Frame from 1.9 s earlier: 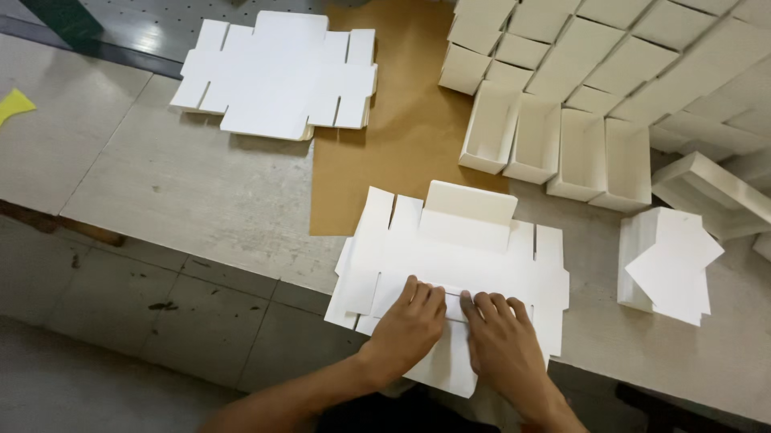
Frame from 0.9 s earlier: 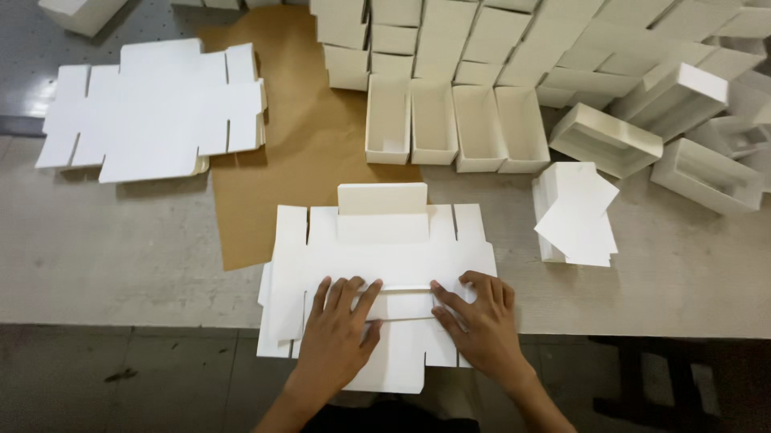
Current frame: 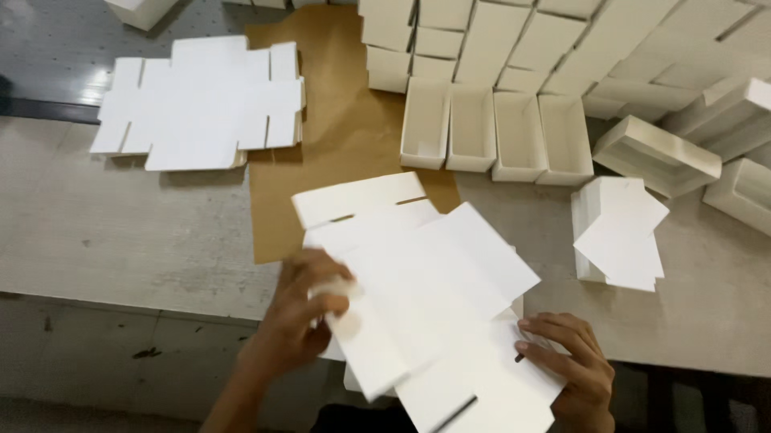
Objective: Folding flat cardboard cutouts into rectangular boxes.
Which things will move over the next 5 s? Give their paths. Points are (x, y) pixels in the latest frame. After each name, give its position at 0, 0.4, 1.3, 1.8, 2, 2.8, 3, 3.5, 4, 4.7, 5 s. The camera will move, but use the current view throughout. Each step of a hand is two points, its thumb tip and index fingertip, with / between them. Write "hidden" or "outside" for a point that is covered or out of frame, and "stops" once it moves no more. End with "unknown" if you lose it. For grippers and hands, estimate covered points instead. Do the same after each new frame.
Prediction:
white cardboard box cutout: (422, 295) (433, 278) (423, 274) (419, 267) (411, 271) (415, 260) stops
left hand: (344, 302)/(337, 311) (352, 263)/(357, 251) (394, 401)/(421, 333) (403, 350)/(432, 313) (405, 338)/(425, 313) (397, 287)/(424, 239) (401, 291)/(405, 261) (396, 290)/(398, 236) (394, 337)/(400, 332) (401, 337)/(400, 293) (404, 334)/(410, 295)
right hand: (528, 358)/(516, 345) (487, 386)/(466, 364) (479, 391)/(445, 355) (499, 345)/(454, 313) (500, 393)/(456, 324) (450, 299)/(500, 245) (428, 312)/(441, 265) (445, 315)/(454, 250) (443, 326)/(442, 329) (395, 351)/(410, 287) (429, 341)/(431, 281)

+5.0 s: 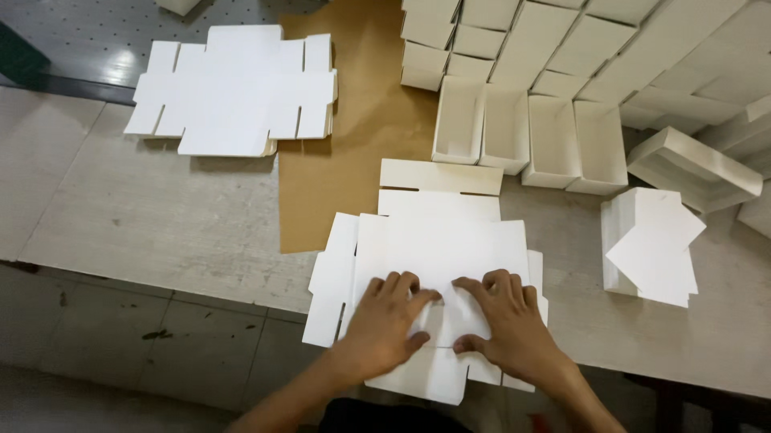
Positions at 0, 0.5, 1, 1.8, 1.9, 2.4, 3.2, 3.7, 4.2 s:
white cardboard box cutout: (438, 262) (435, 263) (435, 261) (437, 261) (438, 261) (420, 281) (433, 289) (429, 273) (428, 271)
left hand: (427, 336)/(435, 297) (421, 318)/(421, 322) (419, 356)/(430, 319) (425, 335)/(426, 325) (406, 326)/(422, 321) (366, 330)/(385, 336) (374, 296)/(389, 301) (386, 281)/(379, 290) (397, 296)/(375, 286)
right hand: (452, 345)/(456, 285) (476, 348)/(440, 312) (448, 352)/(444, 317) (456, 344)/(455, 320) (459, 338)/(450, 320) (457, 306)/(462, 270) (483, 312)/(451, 296) (494, 275)/(462, 279) (495, 314)/(479, 291)

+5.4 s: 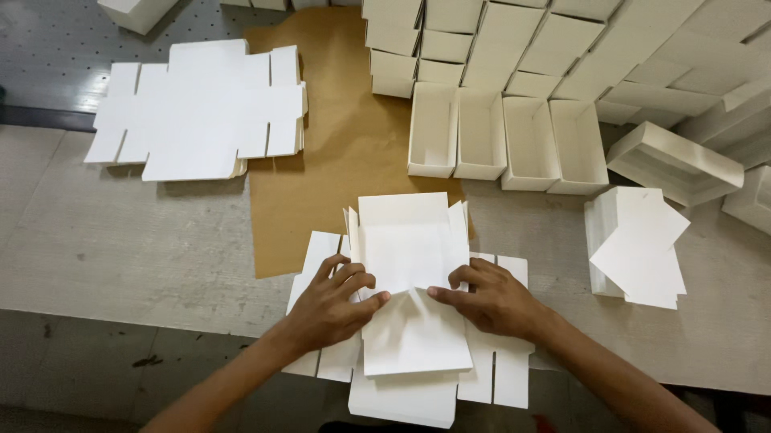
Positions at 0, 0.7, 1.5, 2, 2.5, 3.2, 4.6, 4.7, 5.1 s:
white cardboard box cutout: (411, 277) (405, 276) (411, 263) (409, 256) (410, 249) (409, 249) (398, 267) stops
left hand: (377, 306)/(382, 302) (377, 327)/(383, 298) (381, 314)/(388, 304) (387, 290)/(375, 253) (407, 283)/(396, 272) (444, 308)/(436, 255) (381, 320)/(379, 313) (381, 323)/(380, 314) (383, 326)/(384, 316)
right hand: (456, 298)/(432, 296) (458, 368)/(425, 303) (453, 301)/(433, 294) (453, 283)/(474, 266) (445, 293)/(451, 276) (448, 297)/(454, 277) (419, 344)/(413, 319) (419, 344)/(415, 324) (407, 339)/(418, 330)

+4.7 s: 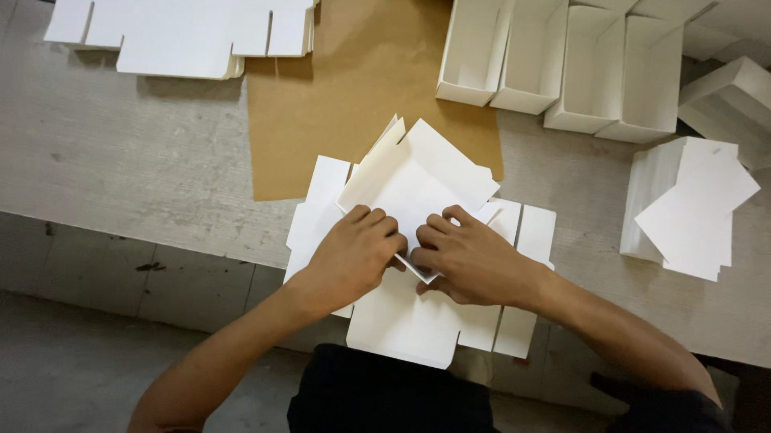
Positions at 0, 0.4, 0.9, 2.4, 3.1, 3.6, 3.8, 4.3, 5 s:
white cardboard box cutout: (417, 204) (418, 204) (406, 204) (398, 195) (444, 197) (451, 207) (432, 235) (425, 244) (426, 243)
left hand: (391, 262)/(391, 252) (394, 265)/(396, 255) (400, 279)/(407, 264) (357, 250)/(367, 235) (379, 235)/(386, 229) (413, 251)/(394, 246) (386, 249)/(375, 247) (380, 258)/(371, 254) (390, 260)/(373, 252)
right hand: (430, 288)/(428, 267) (419, 281)/(433, 274) (455, 251)/(444, 248) (438, 282)/(441, 238) (427, 275)/(429, 262) (438, 232)/(432, 216) (492, 214)/(458, 204) (471, 291)/(472, 249) (444, 236)/(471, 236)

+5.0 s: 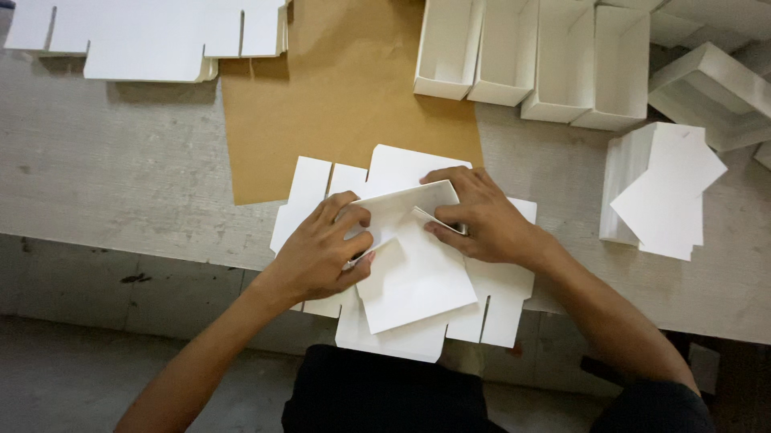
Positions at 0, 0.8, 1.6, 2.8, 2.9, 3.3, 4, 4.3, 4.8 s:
white cardboard box cutout: (410, 238) (415, 249) (416, 232) (414, 230) (413, 230) (398, 236) (396, 237) (395, 238) (426, 232)
left hand: (375, 257)/(358, 250) (366, 365)/(396, 263) (376, 268)/(375, 262) (368, 267)/(364, 256) (365, 261)/(359, 251) (394, 262)/(395, 259) (387, 270)/(390, 260) (385, 270)/(391, 261) (394, 285)/(399, 268)
right hand: (427, 231)/(453, 229) (448, 290)/(431, 258) (453, 254)/(438, 252) (438, 262)/(461, 251) (440, 268)/(457, 254) (413, 299)/(428, 289) (415, 294)/(423, 289) (419, 293)/(429, 290) (428, 277)/(429, 259)

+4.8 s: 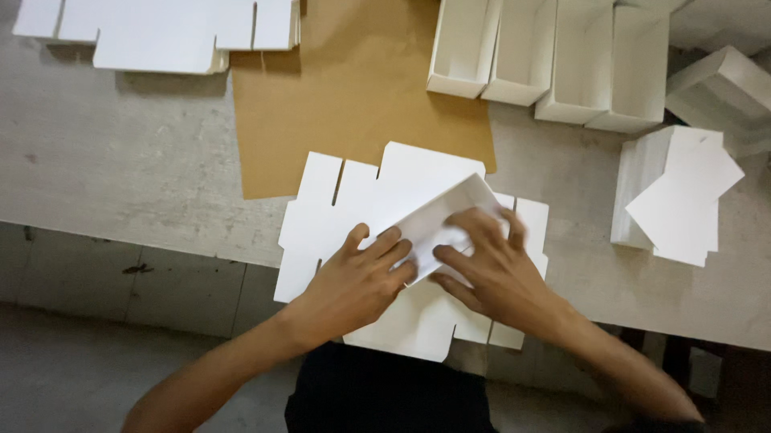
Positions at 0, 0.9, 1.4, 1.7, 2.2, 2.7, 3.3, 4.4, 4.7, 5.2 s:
white cardboard box cutout: (436, 231) (439, 231) (443, 233) (434, 256) (444, 267) (444, 275) (439, 274) (439, 273) (442, 271) (440, 138)
white rectangular insert card: (684, 192) (684, 192) (684, 192) (685, 191) (570, 275) (446, 282) (436, 278) (436, 276) (440, 274) (440, 148)
left hand: (403, 283)/(409, 266) (420, 290)/(398, 278) (390, 253)/(406, 251) (384, 236)/(398, 248) (415, 218)/(426, 203) (414, 207)/(428, 205) (424, 217)/(427, 209) (412, 213)/(417, 211) (432, 210)/(419, 209) (387, 238)/(363, 183)
right hand: (438, 276)/(439, 258) (436, 267)/(442, 254) (454, 286)/(448, 249) (625, 217)/(675, 186) (608, 369)/(584, 326) (470, 337)/(444, 319) (424, 334)/(428, 300) (428, 338)/(436, 319) (466, 331)/(442, 321) (433, 214)/(419, 212)

